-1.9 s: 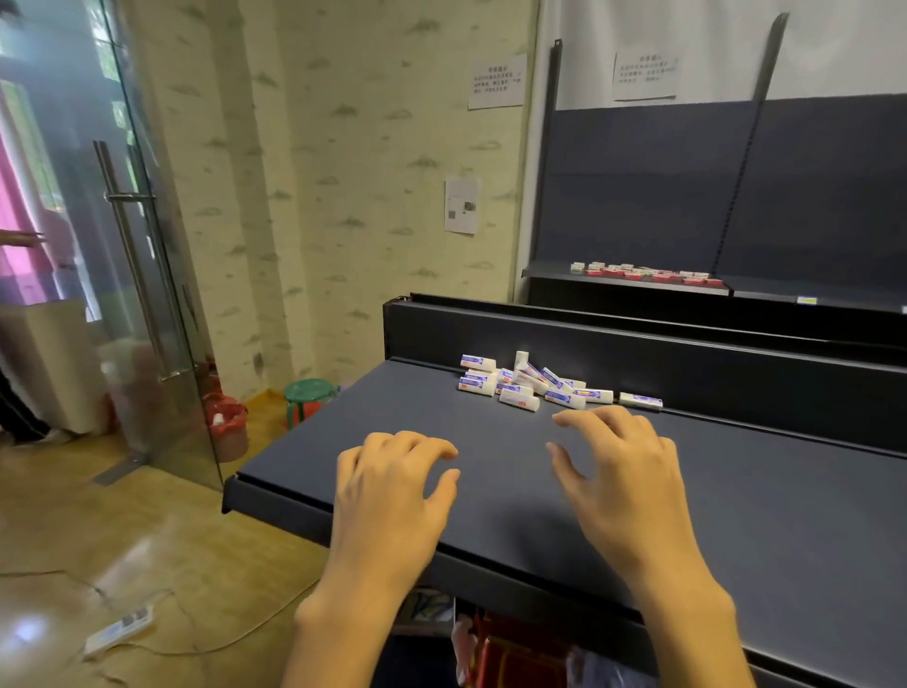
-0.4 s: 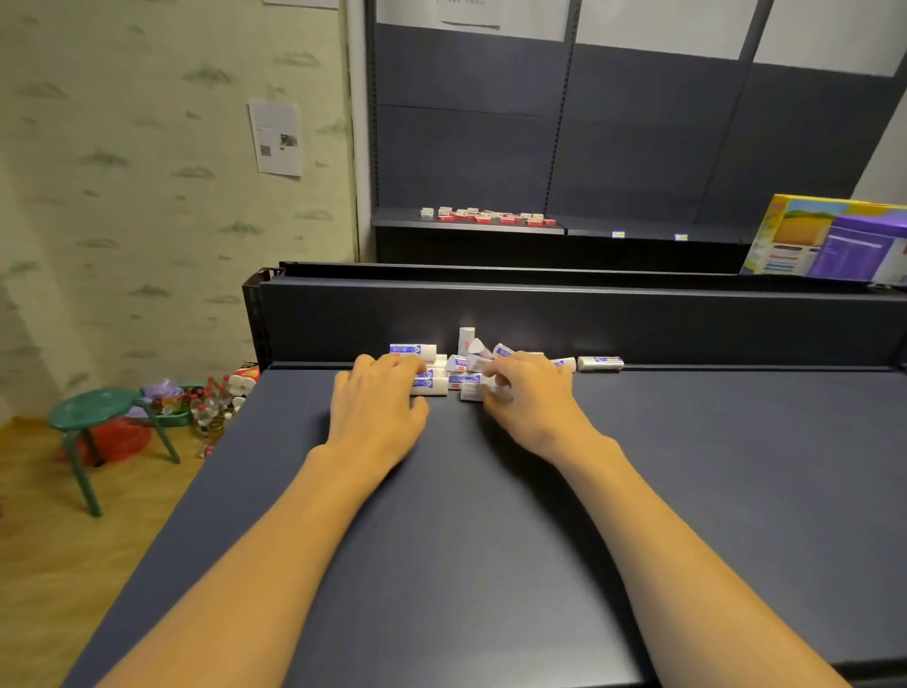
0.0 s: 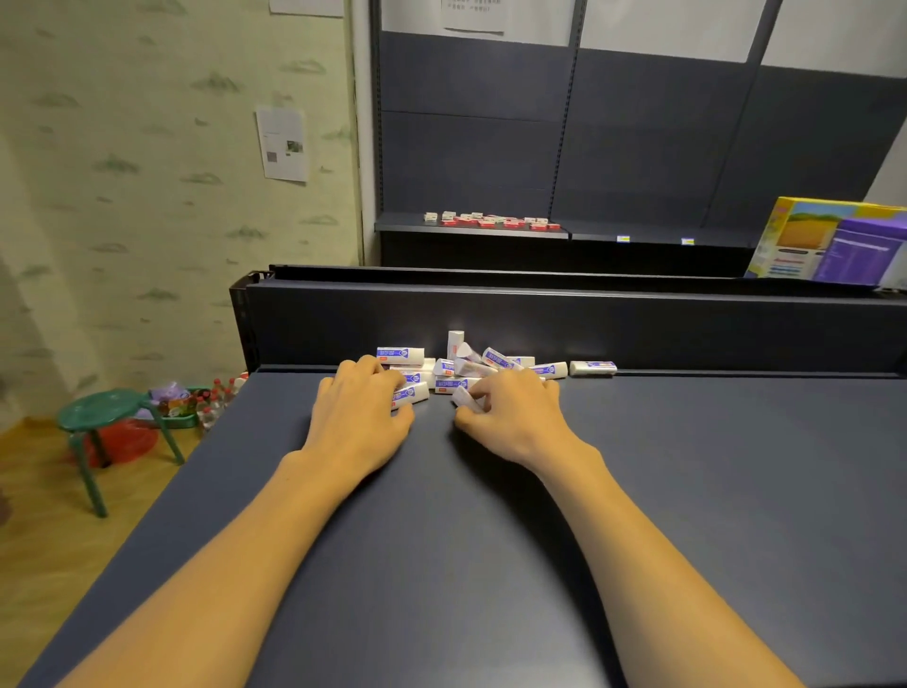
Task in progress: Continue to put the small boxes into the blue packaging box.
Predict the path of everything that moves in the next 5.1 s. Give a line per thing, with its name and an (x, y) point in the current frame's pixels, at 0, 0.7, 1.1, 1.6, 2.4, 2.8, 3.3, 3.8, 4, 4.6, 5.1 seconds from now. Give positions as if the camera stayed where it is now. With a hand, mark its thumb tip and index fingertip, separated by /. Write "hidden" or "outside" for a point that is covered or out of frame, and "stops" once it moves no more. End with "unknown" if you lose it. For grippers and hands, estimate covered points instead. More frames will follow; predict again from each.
small white and blue box: (410, 394) (404, 399) (417, 384) (463, 404) (856, 570) outside outside outside outside outside outside
small white and blue box: (466, 400) (459, 403) (487, 406) (521, 413) outside outside outside outside outside outside outside
left hand: (408, 390)/(404, 369) (404, 394)/(403, 381) (410, 385)/(411, 376) (443, 404)/(458, 387) (861, 601)/(864, 563) outside outside outside outside outside outside
right hand: (461, 393)/(477, 418) (452, 411)/(460, 387) (469, 402)/(455, 395) (524, 418)/(514, 392) outside outside outside outside outside outside outside

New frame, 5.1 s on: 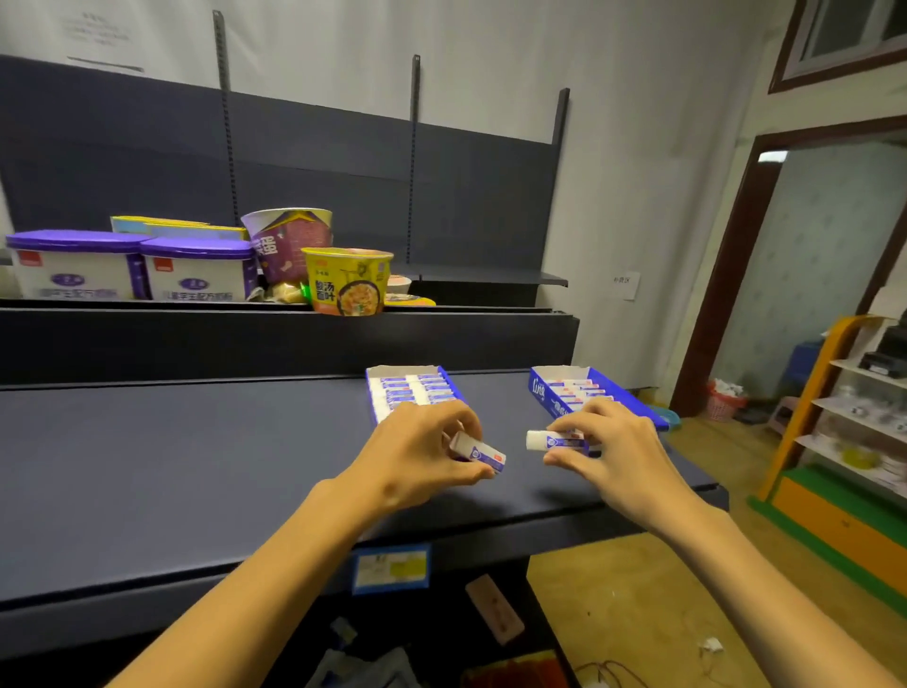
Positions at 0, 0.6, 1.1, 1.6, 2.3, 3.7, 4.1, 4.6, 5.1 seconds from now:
small white and blue box: (478, 452) (553, 376) (567, 364) (569, 367) (563, 376) (565, 376) (565, 376) (565, 376) hidden
small white and blue box: (556, 441) (616, 366) (626, 353) (623, 348) (622, 360) (620, 364) (622, 366) (624, 369) hidden
left hand: (494, 471)/(479, 442) (557, 384)/(550, 366) (574, 367)/(564, 351) (576, 371)/(563, 360) (563, 377)/(552, 361) (559, 363)/(545, 350) (520, 359)/(505, 342) (396, 392)/(377, 366) outside
right hand: (543, 457)/(545, 429) (596, 381)/(596, 363) (601, 367)/(598, 358) (595, 365)/(590, 357) (579, 374)/(571, 361) (573, 372)/(565, 359) (536, 356)/(523, 334) (425, 380)/(408, 350) (41, 510)/(43, 448)

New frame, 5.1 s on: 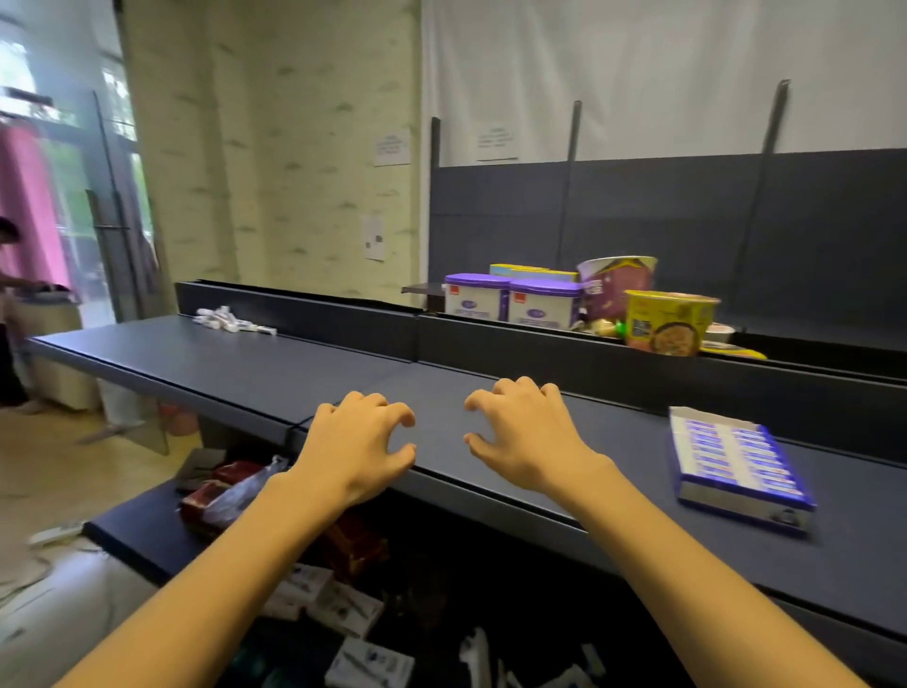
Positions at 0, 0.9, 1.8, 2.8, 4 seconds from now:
left hand: (422, 434)/(417, 408) (195, 365)/(200, 353) (65, 340)/(79, 332) (156, 324)/(166, 321) (187, 315)/(199, 311)
right hand: (463, 426)/(465, 394) (259, 363)/(271, 344) (119, 350)/(137, 340) (185, 328)/(200, 322) (202, 318)/(210, 317)

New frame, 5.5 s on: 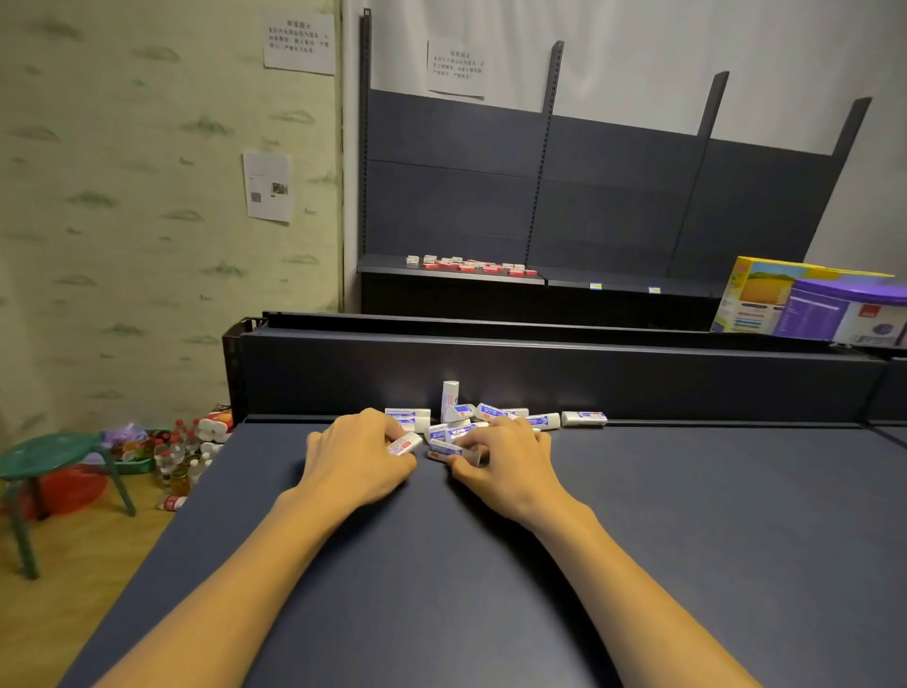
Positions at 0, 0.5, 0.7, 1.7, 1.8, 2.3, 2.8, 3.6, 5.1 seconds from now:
small white and blue box: (404, 444) (455, 437) (488, 450) outside outside outside outside outside outside
small white and blue box: (471, 454) (533, 449) (566, 478) outside outside outside outside outside outside
left hand: (406, 447)/(410, 432) (477, 455)/(455, 432) (512, 486)/(503, 441) outside outside outside outside outside outside
right hand: (456, 452)/(458, 460) (505, 462)/(524, 448) (530, 487)/(559, 473) outside outside outside outside outside outside

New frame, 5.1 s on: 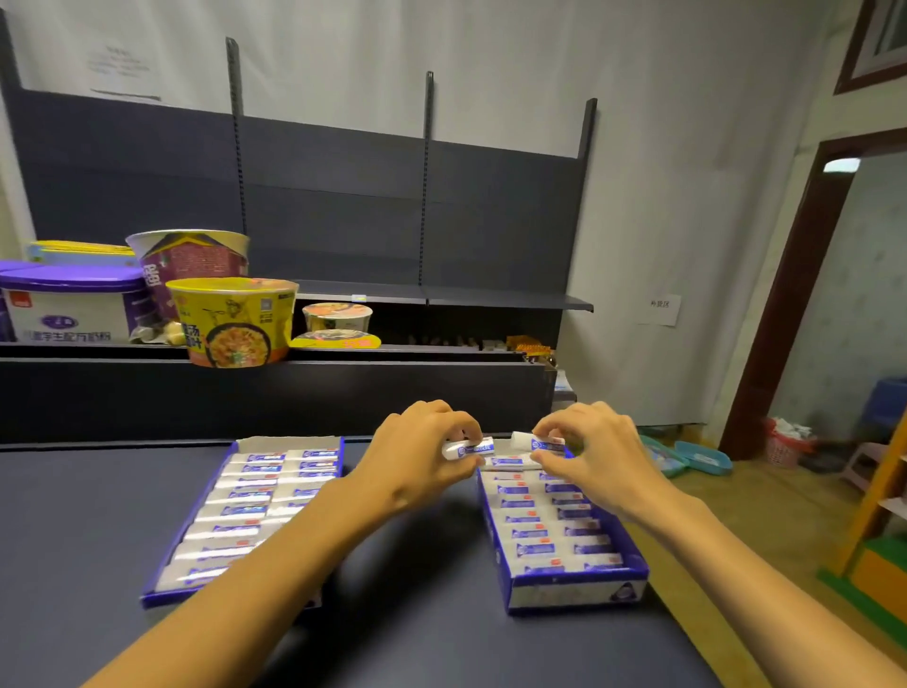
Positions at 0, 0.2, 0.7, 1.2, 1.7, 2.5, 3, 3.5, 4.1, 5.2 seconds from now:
small white and blue box: (468, 448) (503, 450) (513, 456) (517, 466) (511, 468) (511, 468) hidden hidden hidden hidden
small white and blue box: (539, 444) (558, 447) (574, 449) (578, 463) (573, 462) (554, 503) hidden hidden hidden hidden
left hand: (485, 455)/(483, 433) (521, 453)/(516, 434) (528, 459)/(524, 443) (530, 469)/(518, 447) (490, 450)/(478, 435) (46, 593)/(57, 547) unknown
right hand: (528, 450)/(530, 432) (541, 458)/(541, 439) (548, 461)/(549, 445) (546, 468)/(543, 448) (516, 461)/(511, 437) (66, 594)/(73, 523) unknown

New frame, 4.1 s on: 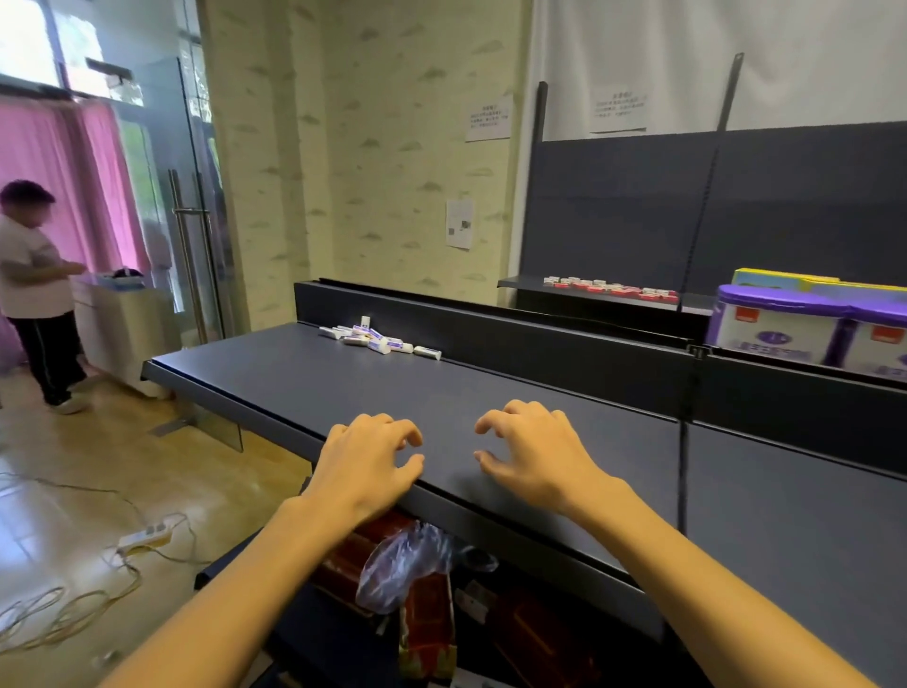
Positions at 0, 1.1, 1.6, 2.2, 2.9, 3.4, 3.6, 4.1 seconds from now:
left hand: (427, 445)/(424, 430) (250, 367)/(259, 363) (287, 343)/(294, 342) (332, 338)/(343, 333) (338, 337)/(348, 335) (330, 340)/(341, 334) stops
right hand: (470, 444)/(471, 417) (311, 380)/(324, 374) (343, 353)/(355, 347) (361, 342)/(373, 335) (362, 343)/(372, 347) (358, 344)/(368, 342) (357, 345)/(362, 350) (344, 345)/(353, 340)

